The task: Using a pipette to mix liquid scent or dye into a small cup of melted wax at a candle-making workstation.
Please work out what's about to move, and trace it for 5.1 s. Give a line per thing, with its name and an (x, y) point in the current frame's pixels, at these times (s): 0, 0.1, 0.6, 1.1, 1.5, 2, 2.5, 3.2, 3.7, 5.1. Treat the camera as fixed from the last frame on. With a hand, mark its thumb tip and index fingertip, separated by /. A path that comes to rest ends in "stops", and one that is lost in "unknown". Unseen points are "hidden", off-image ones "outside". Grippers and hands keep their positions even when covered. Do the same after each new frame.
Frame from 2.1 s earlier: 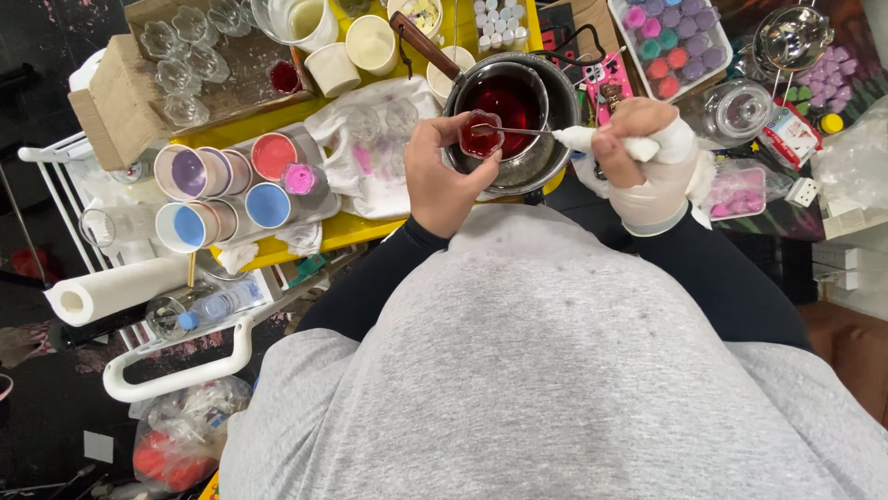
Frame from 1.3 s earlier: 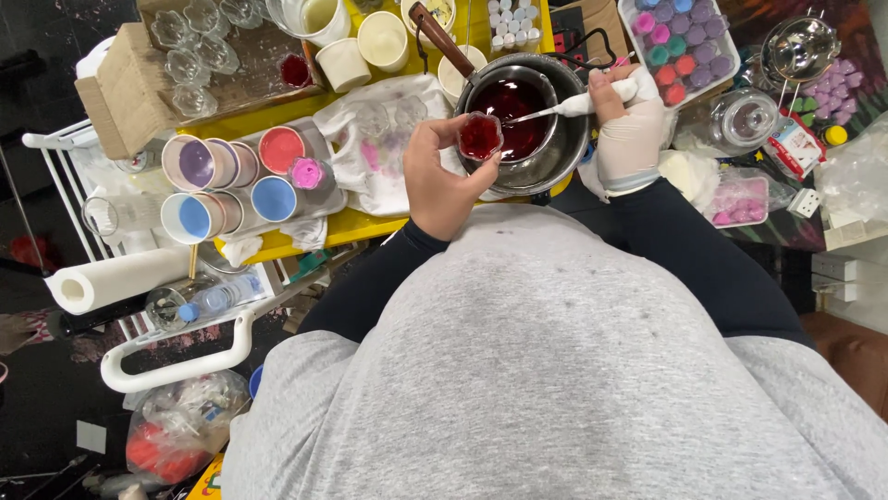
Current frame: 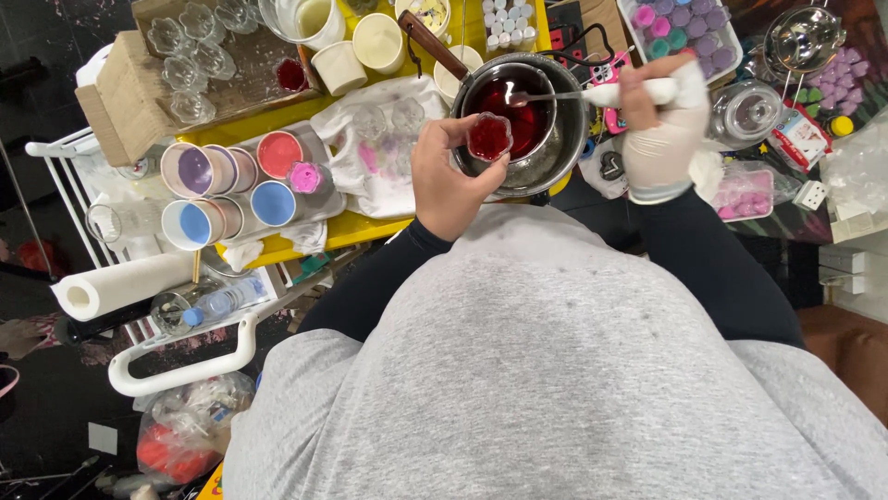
metal spoon with white wrapped handle: (591, 94) (574, 100) (576, 95) (594, 103) (609, 105) (564, 108) (594, 91) (606, 125) (567, 111) (601, 98)
right hand: (630, 74)/(639, 79) (599, 75)/(613, 80) (619, 60)/(624, 71) (648, 77)/(652, 89) (668, 91)/(676, 93) (584, 77)/(594, 85) (652, 57)/(654, 69) (652, 120)/(663, 128) (586, 85)/(596, 88) (642, 78)/(652, 84)

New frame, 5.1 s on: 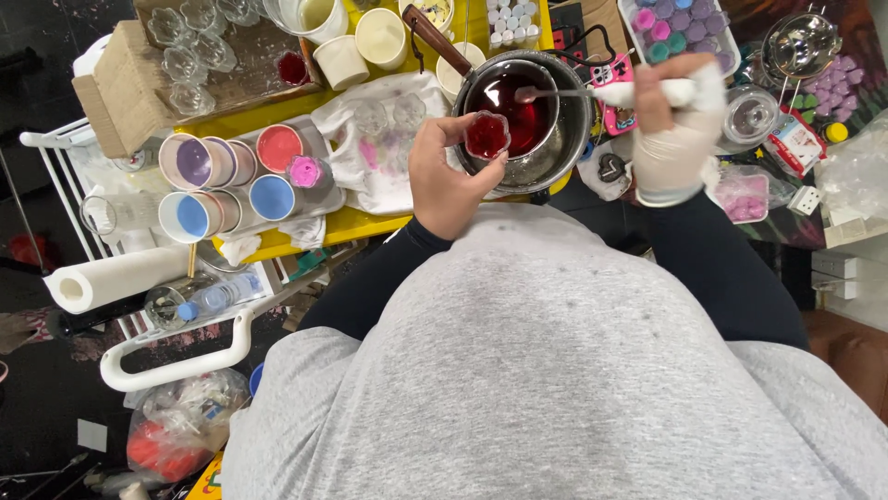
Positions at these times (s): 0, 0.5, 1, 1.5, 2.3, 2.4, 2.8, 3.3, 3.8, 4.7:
metal spoon with white wrapped handle: (604, 93) (570, 98) (604, 92) (604, 129) (579, 96) (583, 89) (607, 92) (592, 124) (579, 86) (613, 81)
right hand: (645, 73)/(655, 79) (607, 65)/(612, 68) (668, 57)/(667, 79) (644, 129)/(661, 136) (618, 63)/(622, 69) (632, 54)/(635, 67) (669, 59)/(670, 79) (629, 127)/(643, 125) (605, 58)/(615, 62) (676, 43)/(677, 64)

